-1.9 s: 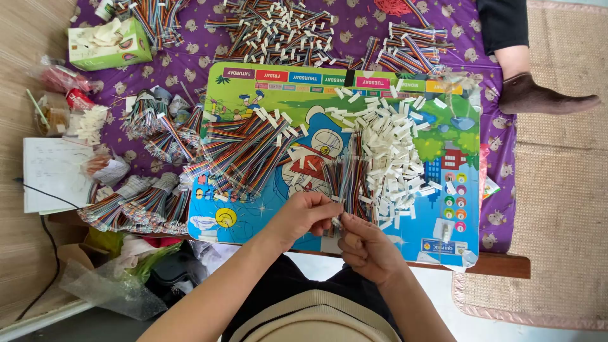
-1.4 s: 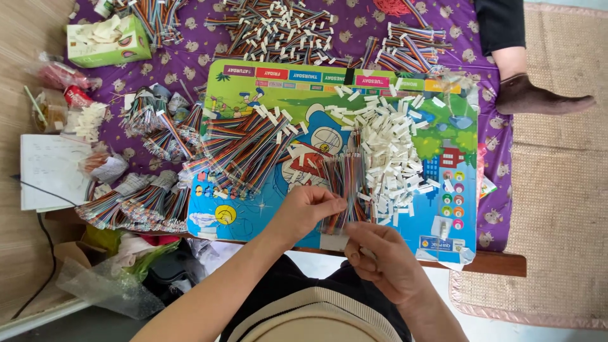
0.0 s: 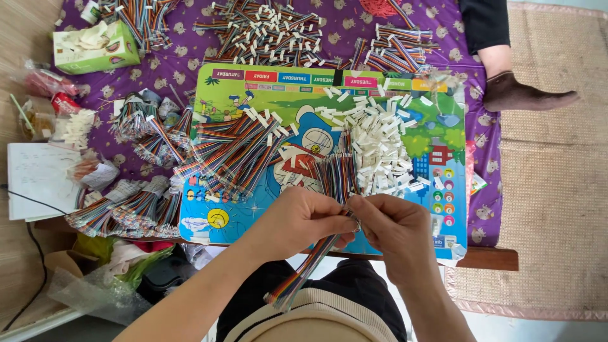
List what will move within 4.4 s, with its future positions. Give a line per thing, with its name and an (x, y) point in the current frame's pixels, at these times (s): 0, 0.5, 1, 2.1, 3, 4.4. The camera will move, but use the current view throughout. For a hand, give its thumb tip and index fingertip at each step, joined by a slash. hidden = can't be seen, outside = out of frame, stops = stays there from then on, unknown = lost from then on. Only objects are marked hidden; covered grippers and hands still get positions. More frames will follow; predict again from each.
rainbow ribbon cable: (312, 261) (303, 258) (293, 239) (287, 245) (273, 257) (275, 247)
small white connector housing: hidden hidden (334, 208) (332, 226) (336, 248) (325, 243)
bunch of white connector housings: hidden hidden (351, 231) (353, 249) (359, 265) hidden
left hand: (356, 224)/(351, 237) (345, 224)/(343, 239) (330, 214)/(338, 219) (332, 243)/(330, 256) (321, 257)/(312, 270) (315, 249)/(299, 269)
right hand: (353, 200)/(355, 221) (346, 205)/(337, 208) (363, 215)/(342, 201) (341, 233)/(328, 218) (340, 247)/(330, 239) (321, 247)/(324, 246)

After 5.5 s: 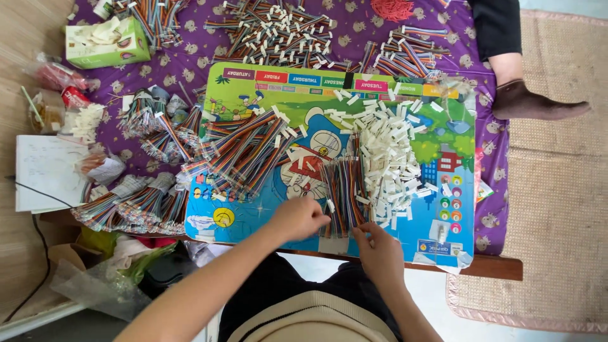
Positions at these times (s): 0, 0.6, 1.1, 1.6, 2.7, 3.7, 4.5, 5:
rainbow ribbon cable: hidden (342, 201) (348, 178) (347, 177) (333, 255) (338, 220) (326, 255) (316, 257)
left hand: (331, 219)/(318, 229) (343, 231)/(337, 242) (350, 203)/(345, 212) (358, 220)/(371, 220) (361, 230)/(353, 242) (350, 217)/(335, 227) (352, 231)/(356, 235) (348, 235)/(344, 246)
right hand: (355, 230)/(357, 234) (356, 222)/(365, 228) (356, 224)/(363, 241) (349, 234)/(360, 256) (361, 203)/(355, 206) (362, 208)/(353, 209) (360, 191)/(374, 228) (358, 196)/(367, 231)

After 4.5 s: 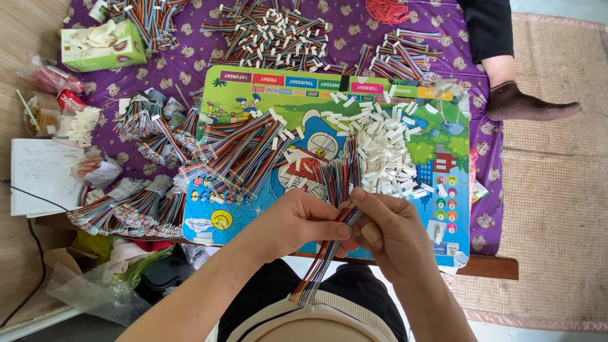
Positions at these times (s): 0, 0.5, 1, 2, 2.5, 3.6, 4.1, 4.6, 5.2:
rainbow ribbon cable: (324, 256) (315, 259) (309, 267) (297, 243) (287, 254) (281, 244) (283, 244) (287, 246) (295, 247)
small white connector housing: hidden hidden hidden hidden (335, 223) (341, 235) (341, 237) (345, 242) (347, 244)
bunch of white connector housings: hidden hidden hidden (359, 229) (362, 239) (370, 256) (372, 258) (378, 267) (379, 247)
left hand: (350, 233)/(354, 237) (346, 236)/(342, 247) (346, 244)/(344, 256) (332, 213)/(338, 219) (326, 233)/(328, 246) (326, 241)/(321, 254) (331, 242)/(321, 253) (337, 249)/(327, 254) (337, 244)/(330, 257)
right hand: (357, 193)/(371, 229) (356, 198)/(365, 232) (350, 209)/(329, 214) (369, 212)/(346, 196) (344, 229)/(337, 208) (346, 241)/(337, 229) (346, 240)/(341, 231) (351, 246)/(345, 240) (350, 248)/(345, 242)

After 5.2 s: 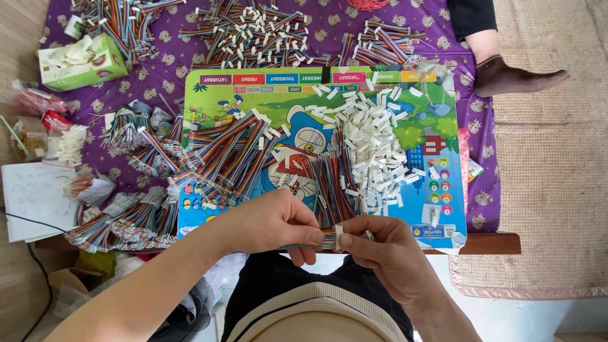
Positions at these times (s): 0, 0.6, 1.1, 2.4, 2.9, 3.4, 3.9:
rainbow ribbon cable: (285, 246) (287, 230) (281, 238) (268, 213) (268, 216) (267, 233) (283, 246)
small white connector housing: (338, 237) (332, 225) (326, 232) (332, 221) (334, 226) (333, 234) (333, 237)
bunch of white connector housings: (370, 237) hidden hidden (361, 250) (363, 253) (362, 235) (365, 238)
left hand: (325, 238)/(320, 252) (317, 233)/(306, 249) (322, 240)/(308, 257) (326, 232)/(326, 224) (330, 238)/(326, 232) (323, 234)/(306, 237) (321, 231)/(312, 243)
right hand: (341, 241)/(336, 235) (333, 230)/(329, 225) (329, 236)/(327, 233) (334, 223)/(334, 223) (336, 229)/(337, 229) (334, 237)/(330, 230) (337, 240)/(332, 233)

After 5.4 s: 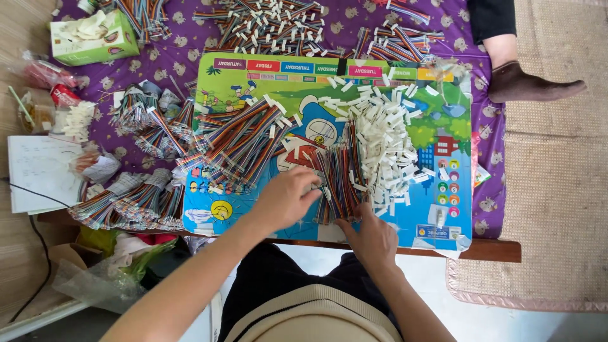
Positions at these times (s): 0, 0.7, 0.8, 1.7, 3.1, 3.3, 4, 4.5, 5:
rainbow ribbon cable: hidden (333, 182) (338, 181) (321, 177) (309, 245) (311, 245) (307, 246) (310, 246) (304, 248)
left hand: (319, 194)/(319, 185) (338, 204)/(345, 202) (334, 199)/(343, 204) (343, 220)/(352, 214) (348, 221)/(341, 231) (346, 220)/(342, 228) (345, 218)/(345, 227) stops
right hand: (338, 223)/(358, 218) (344, 209)/(357, 224) (341, 213)/(346, 219) (339, 230)/(349, 255) (351, 195)/(333, 203) (354, 195)/(352, 217) (352, 193)/(332, 203) (354, 196)/(368, 233) (347, 200)/(338, 208)

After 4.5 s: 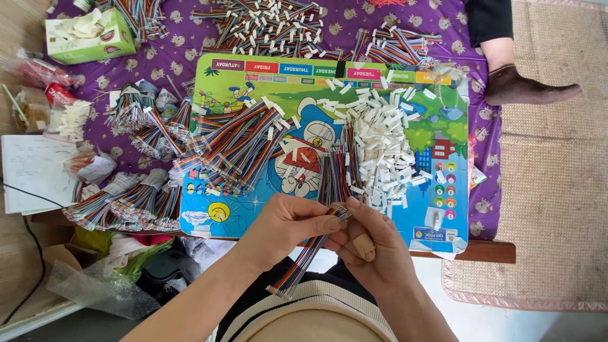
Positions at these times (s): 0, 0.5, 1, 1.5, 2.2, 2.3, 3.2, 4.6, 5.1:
rainbow ribbon cable: (308, 253) (302, 255) (287, 251) (281, 251) (279, 248) (279, 247) (272, 252) stops
small white connector housing: hidden hidden (329, 213) (333, 226) (340, 230) (339, 234) (337, 242) (333, 246) (333, 240)
bunch of white connector housings: hidden hidden (342, 231) (350, 238) (362, 251) (361, 253) (361, 262) hidden hidden
left hand: (339, 224)/(346, 227) (341, 226)/(346, 231) (326, 223)/(331, 223) (326, 234)/(330, 243) (325, 241)/(325, 251) (325, 240)/(325, 251) (324, 250)/(320, 260) (321, 253)/(312, 262) (323, 251)/(311, 257)
right hand: (353, 202)/(367, 240) (346, 206)/(336, 214) (344, 216)/(337, 193) (336, 239)/(333, 231) (347, 234)/(338, 223) (345, 237)/(336, 228) (343, 245)/(337, 234) (339, 248)/(335, 236) (338, 241)/(337, 235)

